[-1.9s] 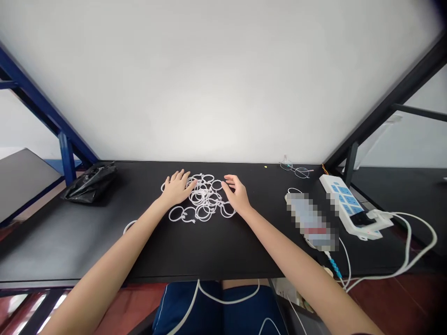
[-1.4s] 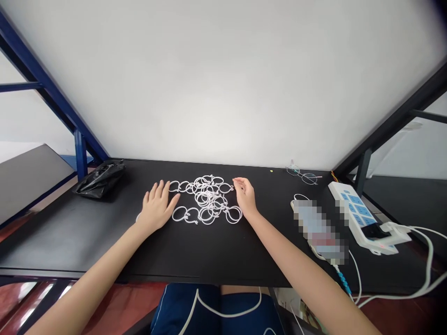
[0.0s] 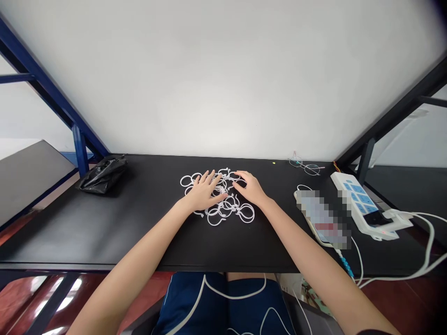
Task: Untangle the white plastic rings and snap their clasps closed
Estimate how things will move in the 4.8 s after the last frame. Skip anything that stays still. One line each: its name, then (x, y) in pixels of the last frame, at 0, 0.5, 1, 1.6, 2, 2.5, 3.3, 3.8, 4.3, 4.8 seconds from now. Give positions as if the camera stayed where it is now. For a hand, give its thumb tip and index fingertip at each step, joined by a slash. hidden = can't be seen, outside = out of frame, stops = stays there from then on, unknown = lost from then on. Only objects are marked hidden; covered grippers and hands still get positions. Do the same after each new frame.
pile of white plastic rings: (222, 198) (221, 199) (220, 210) stops
white plastic clasp ring: hidden hidden (245, 185) (248, 181) (226, 182) (227, 186) (225, 184) (223, 187) (222, 188) (219, 192)
left hand: (227, 195)/(221, 175) (214, 190)/(202, 169) (214, 180)/(209, 169) (212, 182)/(207, 169) (223, 190)/(224, 177) (231, 198)/(230, 181) (225, 191)/(225, 179) (222, 190)/(226, 179) (223, 194)/(223, 178) (224, 199)/(217, 188)
right hand: (234, 182)/(232, 174) (244, 179)/(240, 173) (247, 182)/(245, 179) (248, 177)/(247, 175) (229, 182)/(233, 181) (235, 182)/(233, 181) (230, 188)/(226, 182) (225, 190)/(222, 188) (224, 190)/(222, 191) (222, 198)/(220, 196)

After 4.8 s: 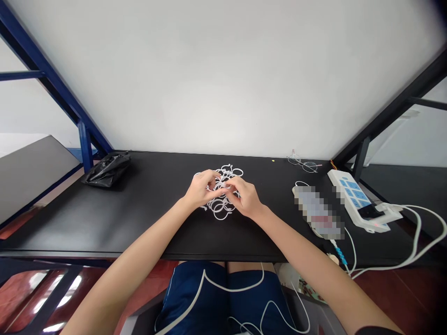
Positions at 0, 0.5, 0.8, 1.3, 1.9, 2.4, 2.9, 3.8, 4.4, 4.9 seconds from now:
left hand: (227, 190)/(220, 181) (213, 172)/(216, 189) (214, 172)/(216, 191) (212, 172)/(212, 193) (212, 171)/(212, 192) (213, 171)/(213, 191) (211, 171)/(214, 189) (188, 164)/(186, 169) stops
right hand: (225, 190)/(223, 188) (218, 192)/(222, 200) (217, 193)/(224, 202) (218, 193)/(224, 202) (217, 193)/(224, 202) (218, 193)/(223, 202) (219, 192)/(225, 202) outside outside outside

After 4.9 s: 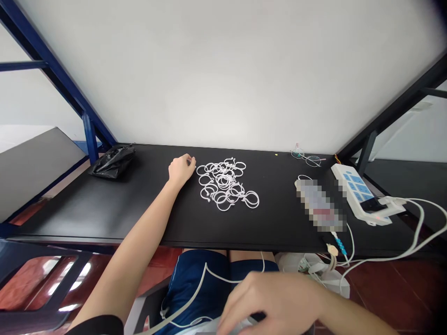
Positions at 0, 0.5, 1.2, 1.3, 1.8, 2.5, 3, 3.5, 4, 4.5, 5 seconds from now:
white plastic clasp ring: (240, 166) (240, 166) (246, 167) (248, 168) (242, 170) (248, 163) (239, 171) (236, 174) stops
left hand: (194, 159)/(193, 164) (195, 162)/(193, 166) (201, 160)/(198, 158) (204, 161)/(203, 160) (237, 181)/(237, 164) (232, 183)/(227, 165) (234, 176)/(230, 159) (237, 183)/(238, 159) (236, 180)/(239, 168) (235, 180)/(241, 170) (236, 180)/(231, 171)
right hand: outside (250, 168)/(248, 168) (250, 173)/(248, 174) (250, 172)/(251, 174) (239, 177)/(243, 179) (246, 170)/(247, 173) (238, 175)/(240, 176) (237, 180)/(237, 180) (236, 178)/(239, 174) (238, 179)/(237, 180) (239, 178)/(234, 175)

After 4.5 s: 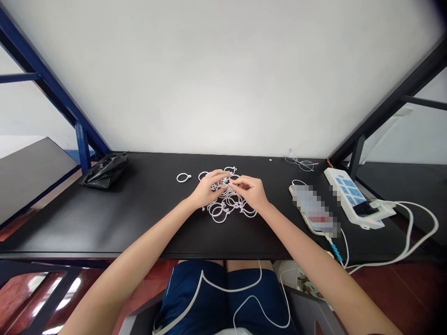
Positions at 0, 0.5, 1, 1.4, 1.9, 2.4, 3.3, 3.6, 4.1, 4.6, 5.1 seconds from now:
left hand: (228, 187)/(233, 177) (229, 187)/(224, 178) (227, 186)/(227, 174) (229, 189)/(226, 177) (228, 187)/(225, 178) (227, 186)/(222, 181) (226, 186)/(223, 183) (226, 186)/(223, 185) (226, 187)/(224, 187) stops
right hand: (230, 186)/(230, 186) (231, 185)/(227, 182) (232, 186)/(226, 183) (230, 186)/(225, 185) (229, 187)/(226, 186) (228, 189)/(225, 187) (235, 185)/(234, 189) (229, 195)/(228, 193) (227, 193)/(228, 198) (227, 193)/(230, 200) (227, 194)/(231, 202)

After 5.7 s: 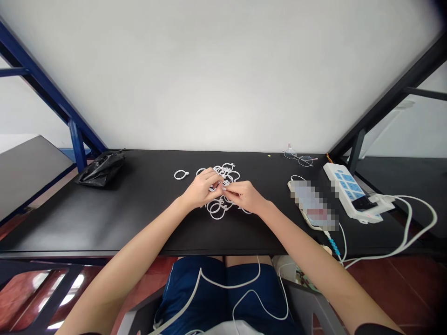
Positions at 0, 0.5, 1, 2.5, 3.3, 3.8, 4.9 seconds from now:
white plastic clasp ring: (223, 185) (222, 186) (216, 188) (199, 173) (187, 170) stops
white plastic clasp ring: hidden hidden hidden (235, 176) (240, 178) (244, 173) (245, 167)
left hand: (221, 184)/(223, 187) (219, 184)/(220, 190) (219, 181)/(214, 192) (211, 175)/(201, 172) (193, 166)/(190, 170) (193, 166)/(189, 169) (194, 174)/(192, 172)
right hand: (223, 192)/(233, 200) (221, 196)/(228, 206) (216, 199)/(222, 206) (242, 174)/(236, 172) (239, 182)/(240, 185) (243, 175)/(244, 178) (244, 170)/(245, 173)

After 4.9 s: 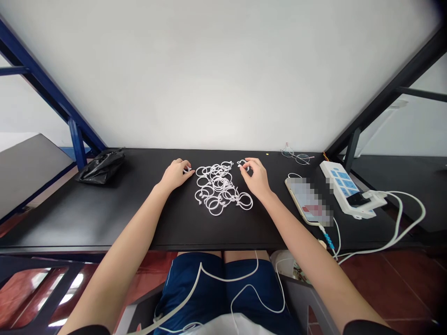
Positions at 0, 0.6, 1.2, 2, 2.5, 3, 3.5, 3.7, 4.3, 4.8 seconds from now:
white plastic clasp ring: (243, 165) (243, 165) (242, 166) (242, 169) (239, 171) (227, 175) (225, 173) stops
left hand: (194, 171)/(191, 170) (191, 170)/(189, 164) (191, 170)/(186, 166) (189, 170)/(184, 166) (217, 174)/(216, 163) (224, 183)/(224, 168) stops
right hand: (242, 168)/(243, 171) (241, 167)/(243, 171) (239, 166)/(242, 162) (243, 164)/(241, 167) (239, 166)/(237, 167) (228, 176)/(228, 175) (228, 176)/(225, 174) stops

